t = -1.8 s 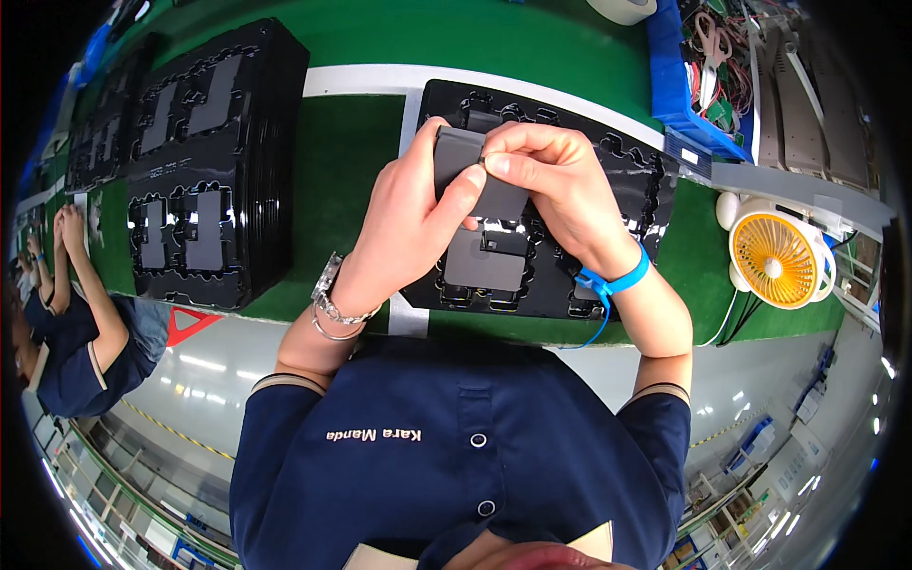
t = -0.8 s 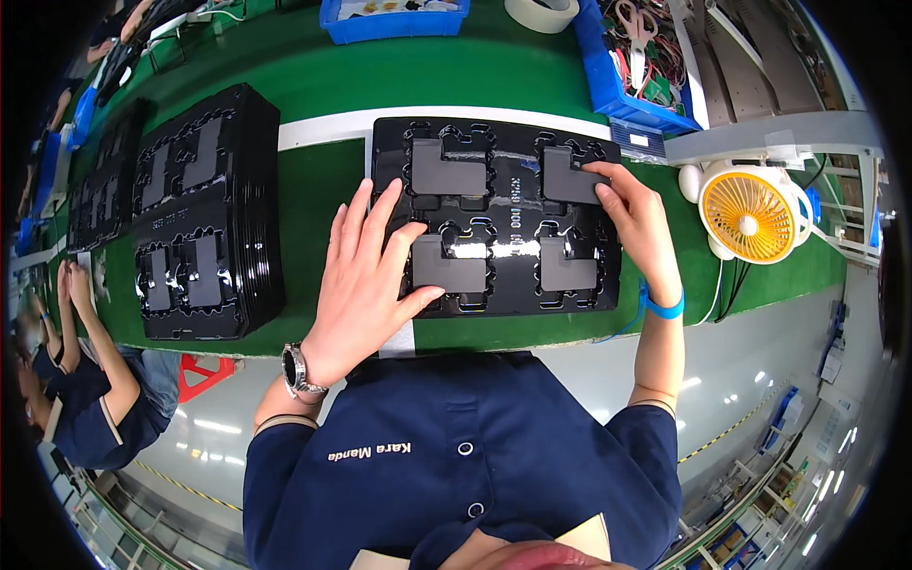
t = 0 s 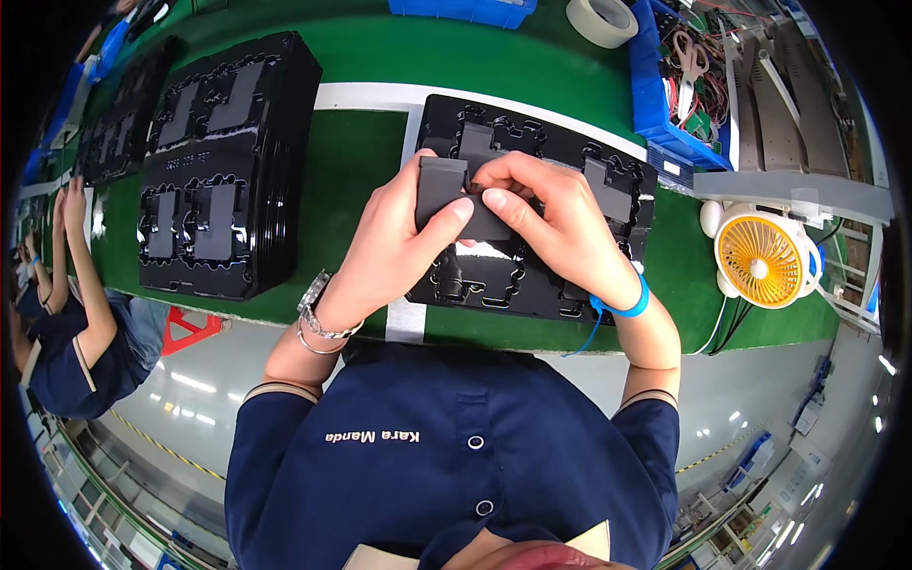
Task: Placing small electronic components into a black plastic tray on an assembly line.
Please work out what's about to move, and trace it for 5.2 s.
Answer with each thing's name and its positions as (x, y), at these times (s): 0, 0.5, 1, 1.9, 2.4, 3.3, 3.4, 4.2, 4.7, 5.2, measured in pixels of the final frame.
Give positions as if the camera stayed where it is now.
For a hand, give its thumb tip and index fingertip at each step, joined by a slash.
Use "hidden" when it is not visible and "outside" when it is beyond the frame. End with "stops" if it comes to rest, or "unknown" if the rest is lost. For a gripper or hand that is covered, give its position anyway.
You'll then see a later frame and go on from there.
grey L-shaped battery component: (456, 207) (466, 215) (466, 214) (476, 222) (473, 221) hidden hidden hidden hidden hidden
grey L-shaped battery component: (584, 282) (584, 282) (584, 282) (584, 282) (584, 282) (529, 241) (496, 223) (477, 216) (477, 218) (481, 223)
left hand: (469, 199)/(460, 183) (477, 221)/(457, 186) (482, 222)/(466, 190) (480, 206)/(470, 193) (458, 193)/(466, 183) (519, 267)/(518, 227) (514, 247)/(507, 210) (484, 223)/(464, 181) (488, 225)/(474, 185) (487, 209)/(469, 201)
right hand: (485, 197)/(487, 190) (491, 209)/(498, 205) (497, 210)/(499, 207) (490, 201)/(482, 200) (541, 186)/(524, 185) (534, 242)/(552, 214) (513, 210)/(526, 189) (506, 207)/(511, 200) (508, 210)/(508, 201) (495, 203)/(500, 204)

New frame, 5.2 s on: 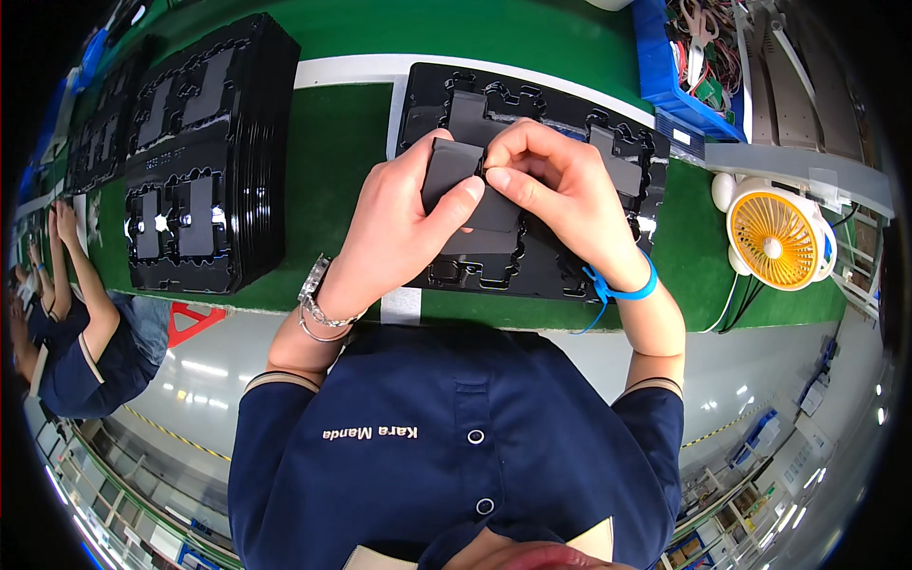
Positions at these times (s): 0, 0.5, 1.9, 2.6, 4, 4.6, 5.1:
grey L-shaped battery component: (473, 198) (476, 204) (589, 250) stops
left hand: (479, 182)/(460, 174) (482, 190)/(462, 178) (434, 205)/(436, 189) (412, 190)/(388, 145) (182, 255)/(170, 234) (174, 253)/(206, 260) (168, 260)/(203, 262)
right hand: (487, 176)/(494, 176) (488, 180)/(481, 178) (627, 235)/(637, 227) (619, 242)/(634, 227) (664, 242)/(660, 219) (653, 235)/(648, 218) (651, 237)/(646, 222)

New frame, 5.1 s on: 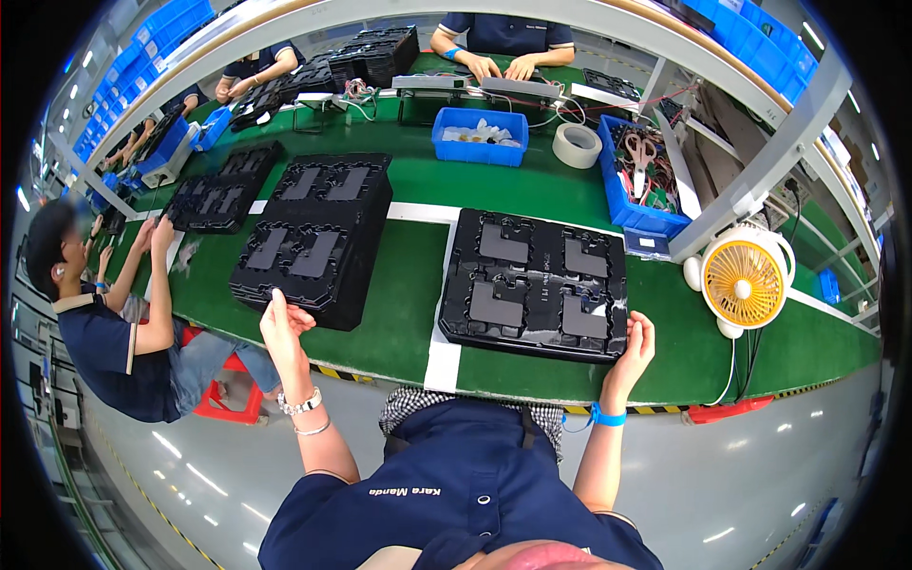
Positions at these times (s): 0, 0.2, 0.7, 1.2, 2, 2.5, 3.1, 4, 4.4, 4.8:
grey L-shaped battery component: (500, 247) (500, 247) (500, 247) (500, 247) (500, 247) (500, 247) (500, 247) (468, 237) (465, 244) (470, 251)
left hand: (271, 290)/(293, 309) (270, 290)/(292, 312) (276, 298)/(297, 320) (343, 289)/(324, 262) (343, 297)/(327, 272) (488, 270)/(495, 259) (476, 241)/(480, 218) (474, 249)/(477, 249) (477, 253)/(474, 248) (482, 259)/(474, 250)
right hand: (638, 323)/(631, 314) (637, 324)/(630, 316) (636, 325)/(629, 318) (635, 323)/(627, 316) (630, 326)/(624, 320) (539, 279)/(545, 264) (510, 280)/(523, 258) (482, 252)/(490, 243) stops

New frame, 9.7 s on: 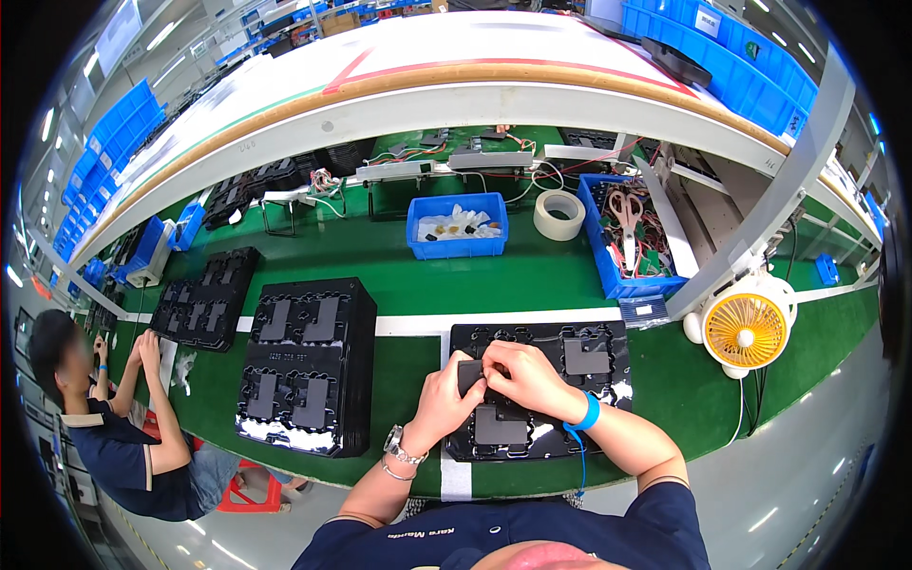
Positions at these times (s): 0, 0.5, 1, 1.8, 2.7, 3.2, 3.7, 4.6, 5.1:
grey L-shaped battery component: (472, 378) (467, 377) (452, 381) (449, 384) (456, 379) stops
left hand: (486, 379)/(473, 370) (481, 378)/(469, 371) (467, 381)/(454, 377) (466, 383)/(449, 377) (471, 378)/(458, 368) stops
right hand: (488, 374)/(492, 369) (484, 373)/(491, 369) (473, 382)/(482, 376) (470, 382)/(474, 374) (474, 374)/(474, 369) (476, 375)/(476, 371) stops

